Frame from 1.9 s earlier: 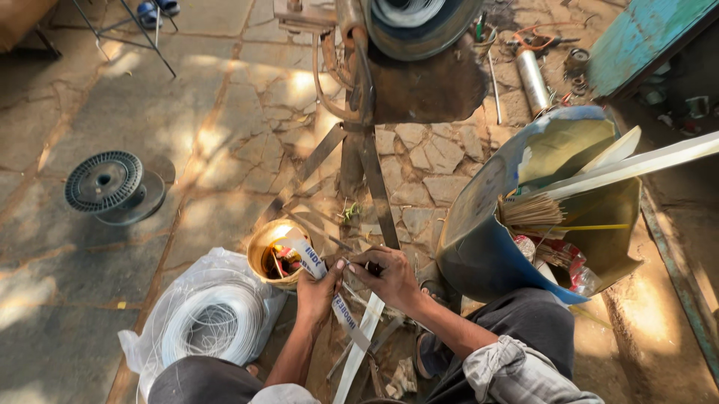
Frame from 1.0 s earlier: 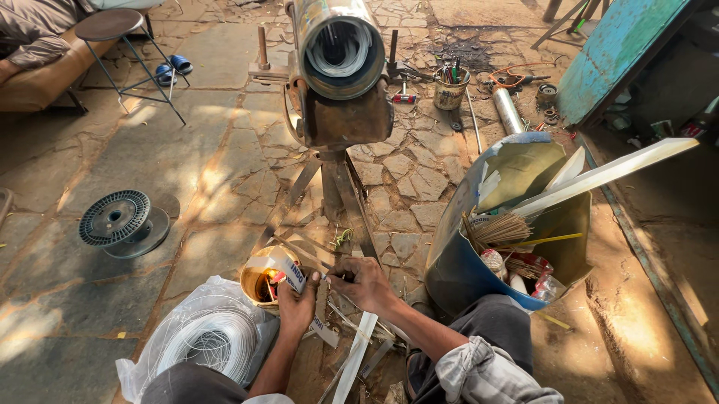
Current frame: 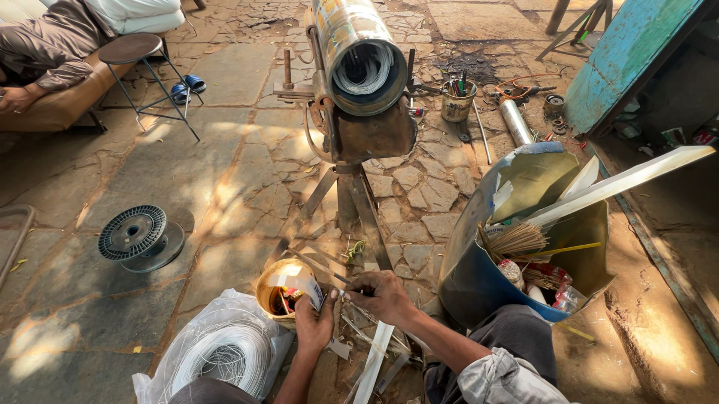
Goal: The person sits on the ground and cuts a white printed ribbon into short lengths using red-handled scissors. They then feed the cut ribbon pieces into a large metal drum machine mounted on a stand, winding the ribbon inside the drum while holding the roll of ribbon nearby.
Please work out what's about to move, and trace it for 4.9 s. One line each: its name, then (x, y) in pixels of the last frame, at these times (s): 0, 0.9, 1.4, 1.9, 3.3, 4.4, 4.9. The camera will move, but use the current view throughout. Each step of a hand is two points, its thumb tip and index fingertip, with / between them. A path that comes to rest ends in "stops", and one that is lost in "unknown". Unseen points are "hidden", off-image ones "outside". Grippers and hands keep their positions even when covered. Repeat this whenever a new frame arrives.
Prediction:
bunch of white printed ribbon strips: (315, 300) (247, 302) (249, 300) (248, 302) (262, 292) stops
left hand: (334, 291)/(333, 296) (261, 285)/(267, 290) (261, 283)/(269, 286) (264, 283)/(269, 287) (276, 279)/(282, 288) stops
right hand: (351, 296)/(351, 292) (337, 86)/(351, 83) (357, 69)/(364, 73) (332, 87)/(340, 83) (344, 85)/(356, 88) (347, 93)/(364, 96) (348, 90)/(363, 95)

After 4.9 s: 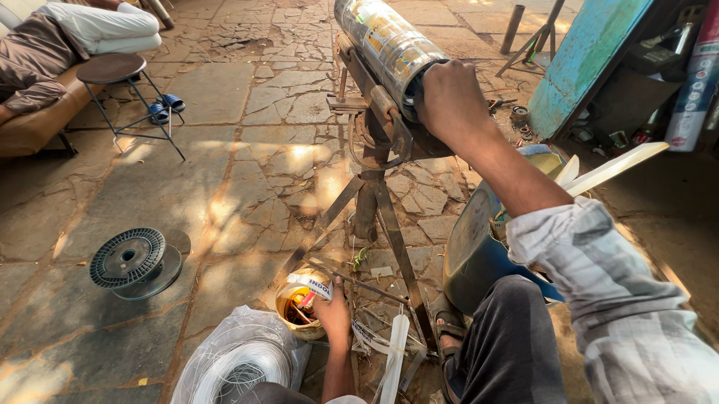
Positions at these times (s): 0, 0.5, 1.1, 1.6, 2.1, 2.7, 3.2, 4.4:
right hand: (427, 96)/(439, 99) (422, 97)/(440, 104) (426, 107)/(442, 110) (423, 102)/(436, 102) (418, 94)/(434, 97) (421, 102)/(432, 104) (425, 118)/(441, 108) (422, 102)/(433, 102)

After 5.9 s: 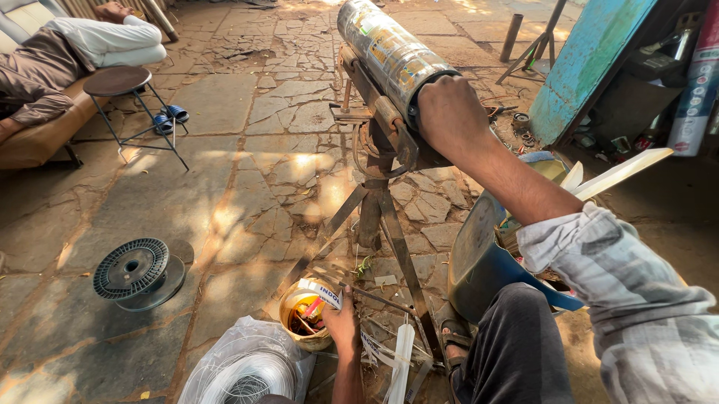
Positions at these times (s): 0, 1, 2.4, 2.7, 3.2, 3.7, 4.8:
bunch of white printed ribbon strips: (331, 299) (333, 299) (339, 297) (336, 297) (339, 295) (336, 297) (373, 244)
left hand: (347, 281)/(349, 290) (348, 280)/(352, 293) (354, 284)/(359, 297) (352, 284)/(357, 294) (355, 280)/(358, 290) (351, 281)/(354, 287) (392, 238)/(389, 244)

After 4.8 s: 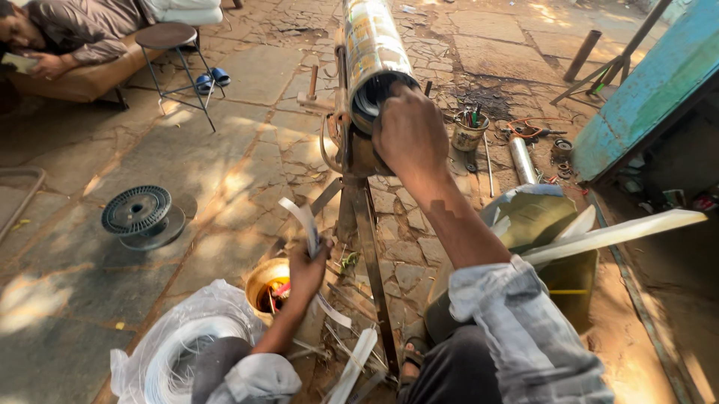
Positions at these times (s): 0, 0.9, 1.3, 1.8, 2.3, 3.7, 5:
bunch of white printed ribbon strips: (311, 241) (319, 237) (311, 237) (301, 240) (305, 242) (321, 269) (310, 270)
left hand: (331, 240)/(329, 245) (334, 238)/(334, 252) (327, 237)/(329, 249) (317, 237)/(320, 250) (321, 240)/(323, 250) (335, 273)/(352, 271) (328, 266)/(329, 267)
right hand: (383, 112)/(393, 123) (333, 120)/(357, 122) (349, 126)/(362, 124) (351, 119)/(361, 122) (338, 117)/(349, 128) (388, 271)/(391, 282) (400, 302)/(400, 298)

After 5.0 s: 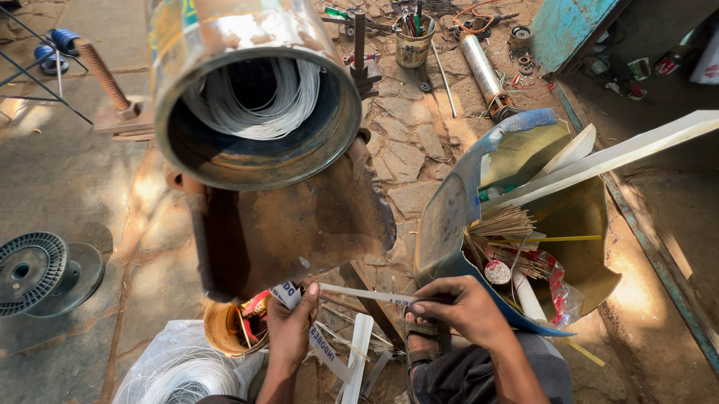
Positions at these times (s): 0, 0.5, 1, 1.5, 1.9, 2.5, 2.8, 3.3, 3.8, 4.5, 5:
bunch of white printed ribbon strips: (292, 301) (327, 311) (316, 344) (317, 328) (316, 326) (309, 320) (305, 321) (259, 327) (253, 334) (262, 332) (256, 337)
short white ribbon piece: (365, 294) (377, 309) (357, 343) (347, 321) (345, 320) (344, 321) (342, 330) (271, 317) hidden hidden hidden
left hand: (314, 288)/(314, 287) (360, 312)/(358, 296) (346, 335)/(346, 320) (344, 323)/(345, 315) (343, 320)/(346, 315) (331, 317)/(331, 308) (335, 323)/(335, 321) (281, 316)/(294, 313) (275, 320)/(291, 315) (284, 321)/(297, 316) (282, 326)/(293, 321)
right hand: (419, 311)/(416, 302) (383, 316)/(387, 301) (361, 360)/(362, 343) (353, 333)/(354, 318) (351, 334)/(350, 324) (355, 334)/(355, 327) (347, 344)/(346, 331) (305, 365)/(313, 371) (257, 110)/(287, 88) (245, 71)/(266, 85) (255, 135)/(265, 122)

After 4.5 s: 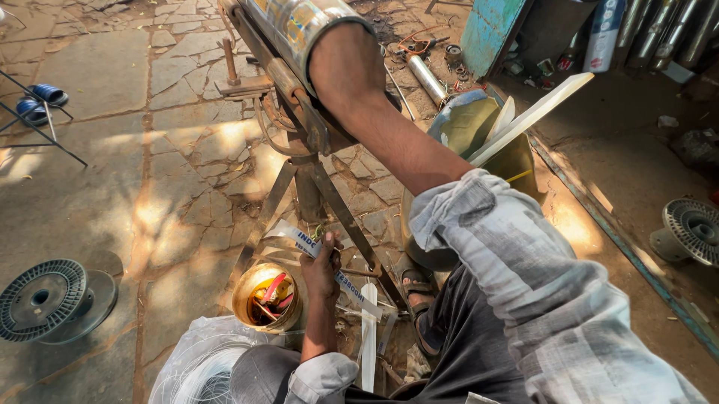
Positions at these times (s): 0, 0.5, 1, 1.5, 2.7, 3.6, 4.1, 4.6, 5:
bunch of white printed ribbon strips: (313, 248) (310, 253) (319, 244) (318, 242) (320, 244) (321, 241) (316, 244) (322, 242) (259, 218)
short white ribbon piece: hidden hidden hidden hidden (329, 73) hidden hidden hidden (344, 76)
left hand: (330, 234)/(336, 236) (328, 239)/(333, 240) (338, 235)/(342, 232) (338, 234)/(342, 232) (339, 235)/(344, 234) (340, 233)/(343, 232) (336, 234)/(341, 233) (340, 235)/(344, 233) (292, 191)/(288, 192)
right hand: (321, 42)/(326, 52) (328, 75)/(330, 69) (350, 76)/(367, 79) (337, 67)/(355, 61) (337, 67)/(356, 72) (339, 85)/(362, 77) (347, 78)/(358, 66) (344, 79)/(340, 68) (366, 85)/(373, 56)

